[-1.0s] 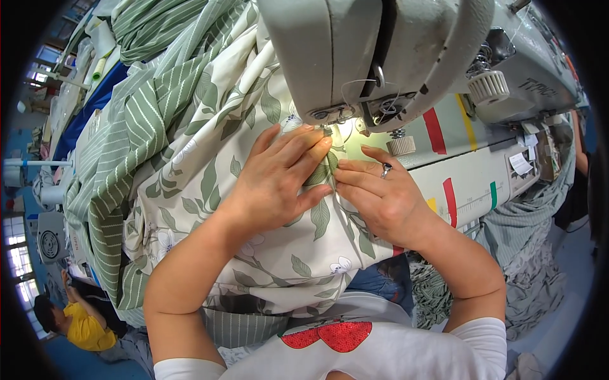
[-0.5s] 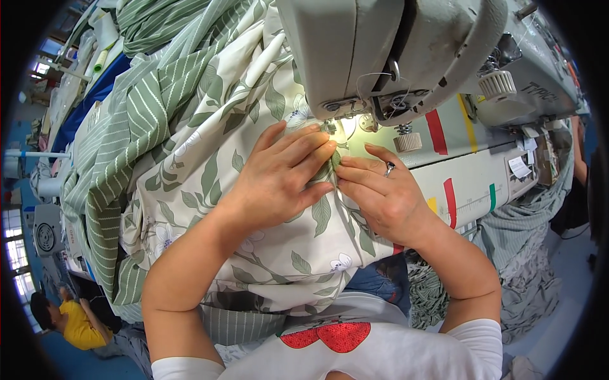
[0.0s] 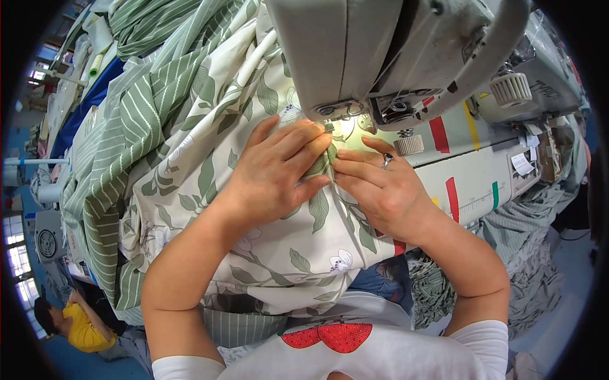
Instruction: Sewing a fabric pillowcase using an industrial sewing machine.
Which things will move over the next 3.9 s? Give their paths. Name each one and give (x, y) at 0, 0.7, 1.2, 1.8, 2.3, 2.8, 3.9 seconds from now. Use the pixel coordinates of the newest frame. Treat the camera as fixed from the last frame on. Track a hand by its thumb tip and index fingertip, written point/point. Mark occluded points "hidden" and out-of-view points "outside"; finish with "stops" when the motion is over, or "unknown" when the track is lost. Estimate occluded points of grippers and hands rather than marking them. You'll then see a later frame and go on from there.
floral and green striped fabric pillowcase: (205, 157) (202, 164) (226, 194) (177, 231) (154, 260) (176, 222) (189, 228)
left hand: (320, 181)/(326, 141) (320, 177)/(329, 147) (265, 114)/(257, 81) (149, 211)/(134, 184) (115, 262)/(105, 250) (109, 207)/(92, 197) (127, 180)/(116, 172)
right hand: (356, 189)/(342, 180) (359, 181)/(341, 172) (362, 180)/(340, 172) (356, 249)/(339, 246) (278, 302)/(261, 298) (274, 306)/(257, 287) (348, 294)/(349, 285)

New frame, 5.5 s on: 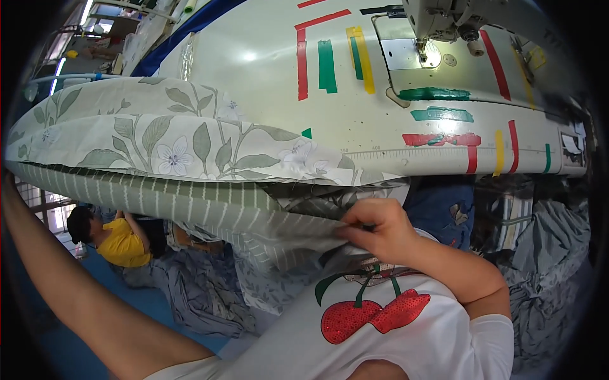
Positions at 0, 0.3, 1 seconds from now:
floral and green striped fabric pillowcase: (200, 176) (192, 173) (268, 172)
right hand: (345, 248)/(342, 236) (343, 189)/(340, 184) (416, 171)/(426, 177)

